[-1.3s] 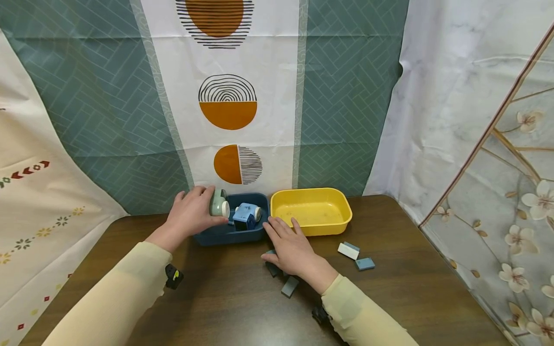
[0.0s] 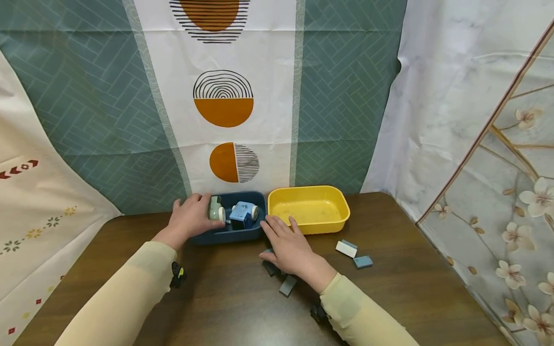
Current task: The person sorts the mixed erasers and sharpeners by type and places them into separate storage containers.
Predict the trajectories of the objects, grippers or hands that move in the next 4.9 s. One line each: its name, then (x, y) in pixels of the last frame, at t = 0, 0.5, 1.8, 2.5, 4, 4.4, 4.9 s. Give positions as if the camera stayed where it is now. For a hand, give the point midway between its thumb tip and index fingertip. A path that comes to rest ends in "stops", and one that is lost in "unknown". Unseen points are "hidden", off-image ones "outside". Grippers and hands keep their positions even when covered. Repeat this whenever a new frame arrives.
green pencil sharpener: (216, 210) (217, 213) (212, 217) (197, 220) hidden hidden (179, 224)
dark blue plastic tray: (228, 218) (228, 218) (228, 218) (211, 222) (199, 224) stops
yellow plastic tray: (308, 209) (308, 209) (308, 209) (294, 212) (289, 215) stops
left hand: (214, 210) (215, 212) (209, 217) (197, 219) (207, 212) (217, 214) (229, 218)

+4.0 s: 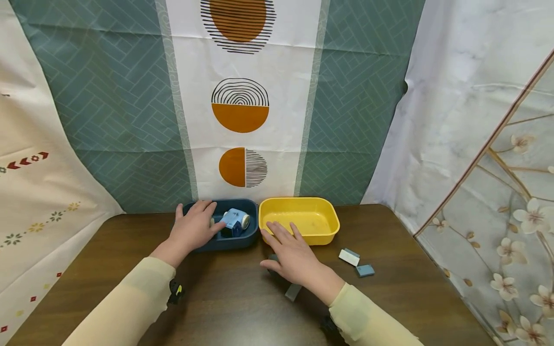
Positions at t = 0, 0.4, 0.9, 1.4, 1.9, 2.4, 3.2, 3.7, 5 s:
left hand: (216, 215) (227, 217) (239, 221) (262, 232) (267, 238) (264, 238) (258, 238) stops
right hand: (258, 248) (270, 246) (284, 243) (307, 241) (311, 243) (308, 240) (303, 239) (309, 237) (343, 243)

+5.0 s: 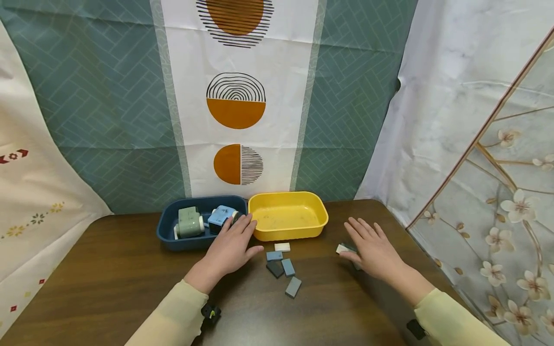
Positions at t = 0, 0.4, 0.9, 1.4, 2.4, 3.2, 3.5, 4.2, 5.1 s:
blue eraser: hidden hidden (357, 263) (357, 263) (363, 262) (362, 263) (363, 262) (358, 252) (344, 238)
right hand: (341, 239) (346, 246) (351, 254) (351, 260) (360, 265) (362, 268) (362, 267) (358, 256) (343, 243)

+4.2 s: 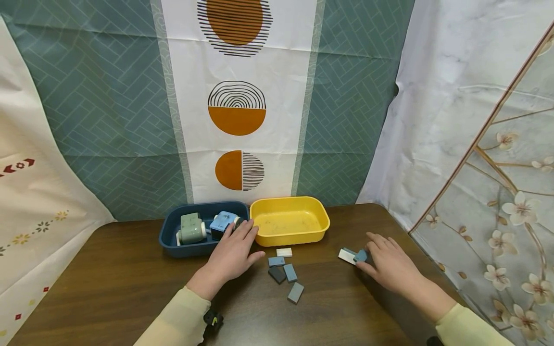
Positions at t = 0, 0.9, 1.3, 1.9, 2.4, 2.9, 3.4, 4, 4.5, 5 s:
blue eraser: (360, 257) (346, 243) (337, 236) (322, 226) (307, 219) (297, 214) (291, 211) (287, 210) (287, 209) (289, 227)
right hand: (360, 261) (345, 247) (336, 240) (322, 229) (307, 223) (297, 218) (291, 216) (287, 213) (287, 212) (285, 208)

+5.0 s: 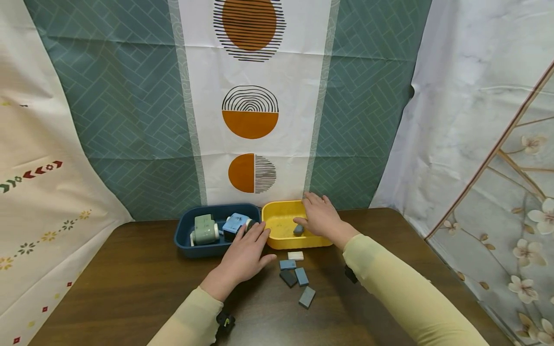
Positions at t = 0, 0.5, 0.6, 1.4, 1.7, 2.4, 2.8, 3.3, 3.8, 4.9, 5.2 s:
right hand: (297, 211) (303, 211) (306, 212) (327, 223) (336, 228) (350, 240) (353, 247) (357, 256) (360, 263) (364, 266) (364, 265)

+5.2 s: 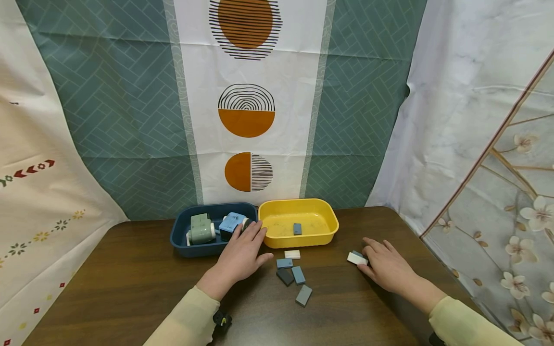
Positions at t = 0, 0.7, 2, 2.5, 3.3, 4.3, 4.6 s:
gray-blue eraser: (357, 254) (358, 254) (357, 252) (358, 251) (353, 236) (334, 223) (328, 221)
right hand: (360, 263) (361, 266) (362, 254) (364, 255) (360, 241) (341, 227) (335, 224)

